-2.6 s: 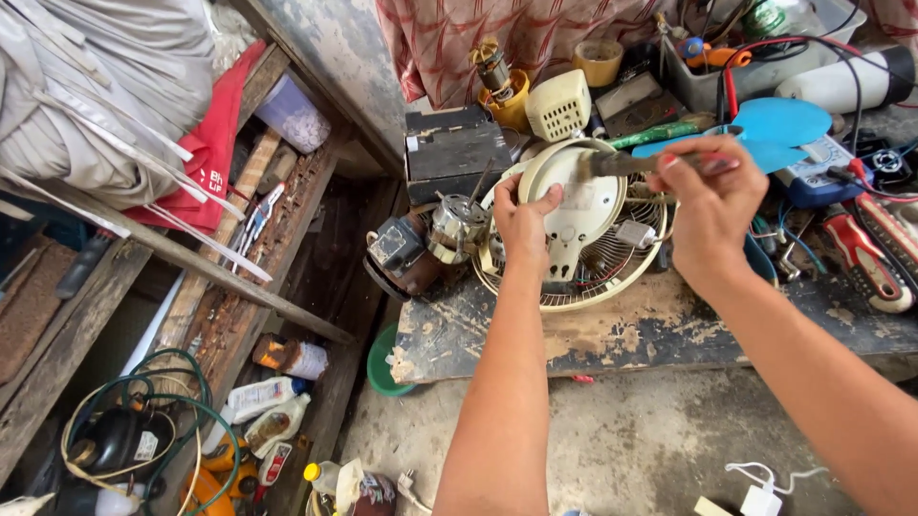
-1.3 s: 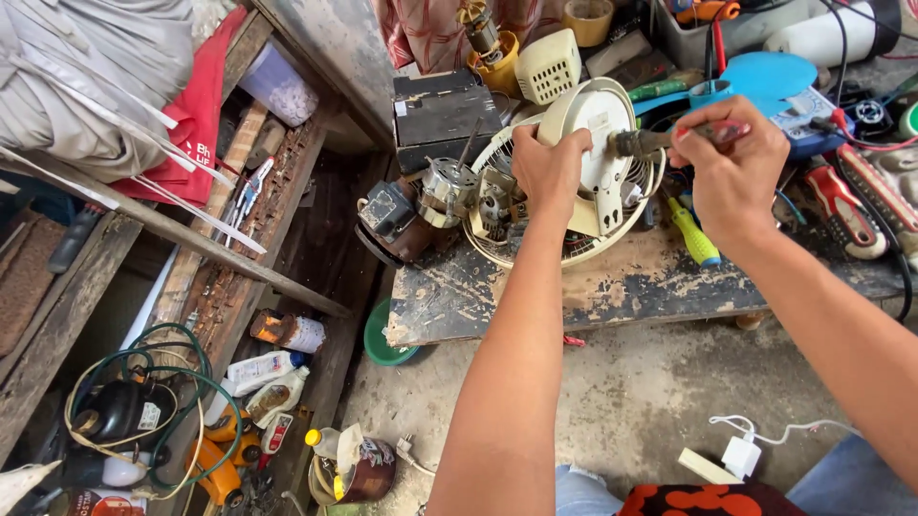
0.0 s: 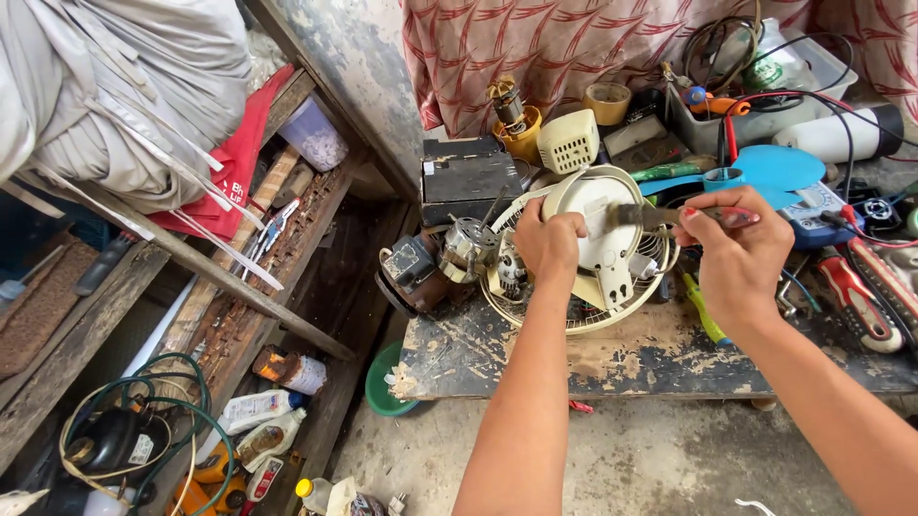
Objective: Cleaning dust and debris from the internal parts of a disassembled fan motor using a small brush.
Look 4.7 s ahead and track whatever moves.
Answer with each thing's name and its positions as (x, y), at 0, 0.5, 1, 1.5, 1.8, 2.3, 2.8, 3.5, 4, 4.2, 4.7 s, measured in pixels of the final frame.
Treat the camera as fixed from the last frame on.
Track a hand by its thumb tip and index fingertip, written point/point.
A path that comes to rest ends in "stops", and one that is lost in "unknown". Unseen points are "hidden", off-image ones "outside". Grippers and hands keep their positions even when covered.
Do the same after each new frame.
small red-handled paintbrush: (677, 216) (665, 204) (655, 256) (653, 219) (651, 211) (668, 206) (652, 217) (656, 220) (667, 241) (657, 202) (674, 218)
left hand: (585, 234)/(567, 216) (583, 236)/(567, 211) (581, 209)/(553, 203) (577, 200)/(548, 201) (576, 199)/(560, 208) (575, 203)/(558, 212) (576, 202)/(556, 206) stops
right hand: (685, 208)/(691, 211) (676, 198)/(681, 196) (666, 249)/(664, 246) (667, 211)/(671, 207) (657, 207)/(663, 205) (674, 202)/(679, 200) (661, 211)/(661, 213) (665, 221)/(660, 210) (679, 240)/(672, 234) (671, 202)/(664, 194) (687, 216)/(678, 210)

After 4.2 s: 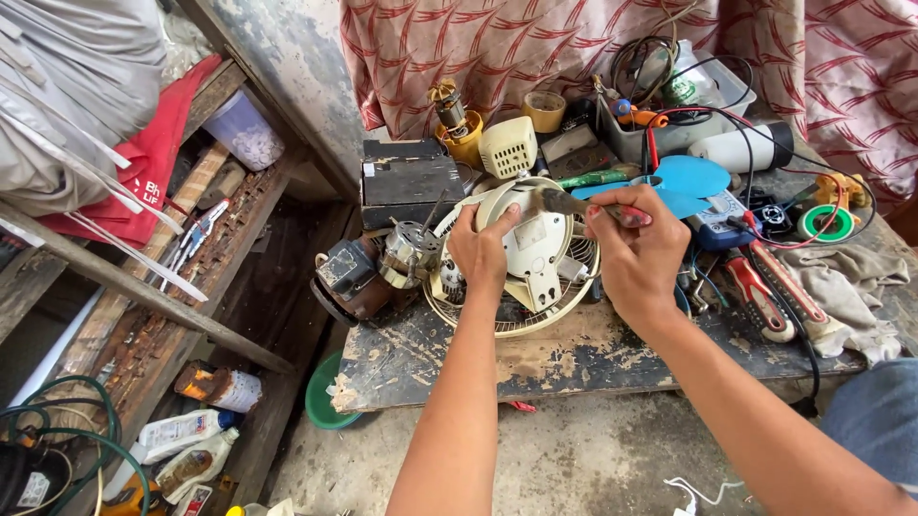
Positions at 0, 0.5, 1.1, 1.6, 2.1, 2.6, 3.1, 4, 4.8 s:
small red-handled paintbrush: (588, 209) (603, 224) (605, 259) (569, 269) (594, 209) (606, 213) (614, 243) (588, 265) (592, 212)
right hand: (601, 210)/(594, 202) (615, 223)/(607, 217) (613, 256)/(605, 251) (576, 269)/(569, 261) (604, 215)/(599, 206) (612, 220)/(612, 210) (622, 244)/(618, 236) (596, 265)/(591, 258) (602, 217)/(595, 207)

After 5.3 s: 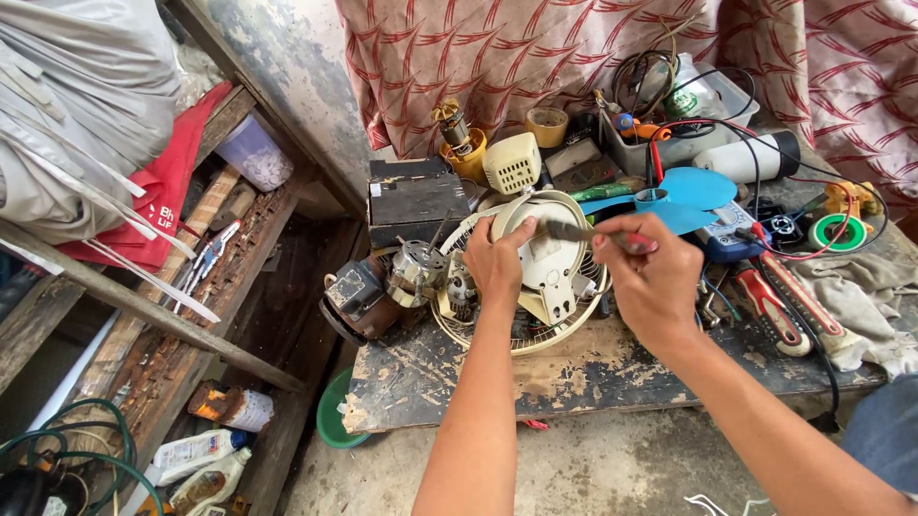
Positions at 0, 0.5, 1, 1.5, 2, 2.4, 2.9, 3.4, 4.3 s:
right hand: (608, 242)/(599, 232) (594, 244)/(587, 233) (589, 246)/(582, 237) (595, 250)/(584, 242) (600, 260)/(591, 249) (602, 246)/(597, 233) (597, 246)/(588, 237) (590, 253)/(582, 247) (604, 249)/(596, 241)

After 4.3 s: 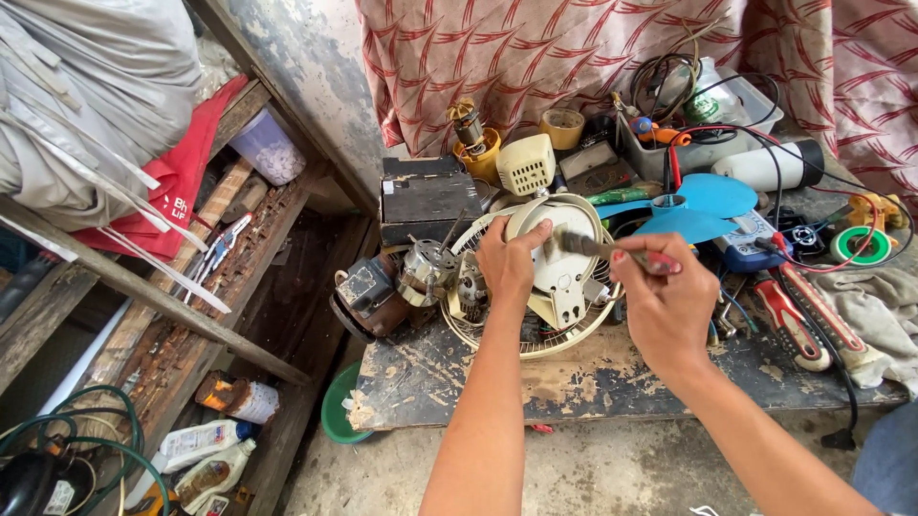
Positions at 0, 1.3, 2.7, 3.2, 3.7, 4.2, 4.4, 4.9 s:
small red-handled paintbrush: (617, 254) (601, 307) (617, 290) (608, 279) (609, 273) (609, 271) (591, 317) (636, 289)
right hand: (626, 256)/(618, 248) (609, 311)/(603, 303) (622, 295)/(614, 287) (612, 285)/(605, 279) (616, 280)/(606, 272) (612, 278)/(604, 272) (593, 316)/(586, 310) (642, 290)/(636, 283)

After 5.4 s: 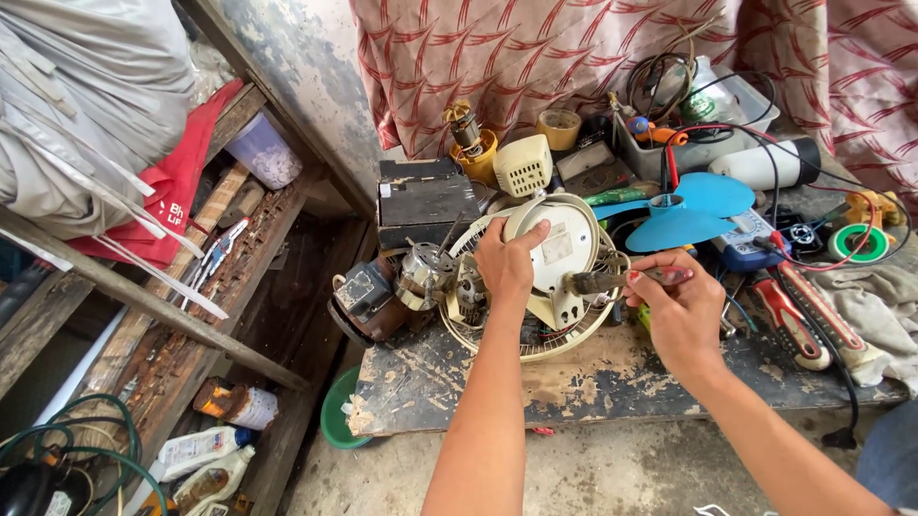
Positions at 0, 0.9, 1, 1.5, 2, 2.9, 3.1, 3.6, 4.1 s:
small red-handled paintbrush: (628, 280) (638, 275) (628, 264) (627, 251) (613, 243) (623, 236) (630, 253) (627, 263) (575, 328)
right hand: (636, 276)/(632, 268) (644, 273)/(642, 266) (632, 262)/(632, 255) (630, 246)/(632, 240) (619, 242)/(618, 233) (624, 237)/(624, 228) (634, 256)/(632, 250) (634, 268)/(628, 258) (577, 332)/(570, 322)

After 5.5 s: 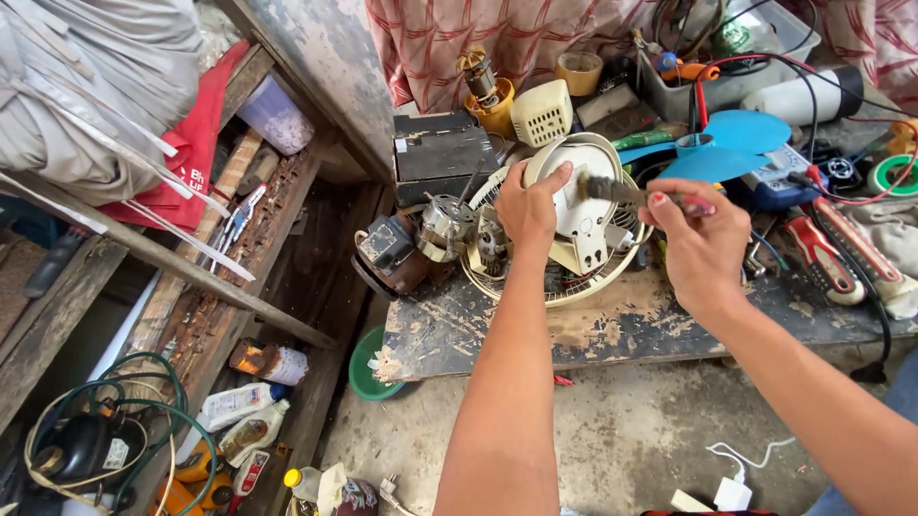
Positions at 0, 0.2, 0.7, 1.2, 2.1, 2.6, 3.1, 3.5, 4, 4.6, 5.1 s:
small red-handled paintbrush: (647, 198) (644, 223) (636, 222) (632, 223) (645, 232) (638, 232) (629, 238) (640, 234) (638, 258) (648, 242) (646, 228)
right hand: (654, 195)/(649, 187) (655, 218)/(643, 219) (646, 217)/(633, 218) (647, 218)/(632, 213) (655, 233)/(642, 222) (649, 230)/(637, 220) (640, 241)/(629, 233) (648, 241)/(636, 231) (648, 258)/(636, 251) (658, 241)/(646, 234) (656, 226)/(645, 220)

